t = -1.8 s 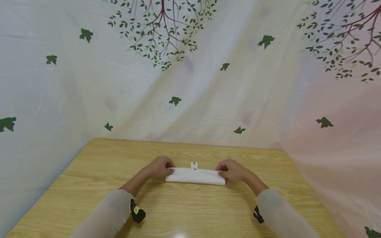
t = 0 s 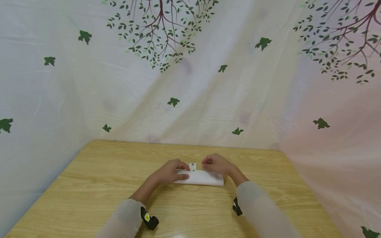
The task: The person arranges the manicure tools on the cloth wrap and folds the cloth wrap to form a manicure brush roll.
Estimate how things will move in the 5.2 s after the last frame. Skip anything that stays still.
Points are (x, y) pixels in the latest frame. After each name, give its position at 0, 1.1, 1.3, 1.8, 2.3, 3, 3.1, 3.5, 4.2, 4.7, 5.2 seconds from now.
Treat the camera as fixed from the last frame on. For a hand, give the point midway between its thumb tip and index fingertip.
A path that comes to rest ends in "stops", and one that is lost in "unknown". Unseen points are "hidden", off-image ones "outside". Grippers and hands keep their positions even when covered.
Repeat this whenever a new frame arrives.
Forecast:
right hand: (203, 165) (195, 165) (195, 164) (195, 164) (194, 164) (194, 168) stops

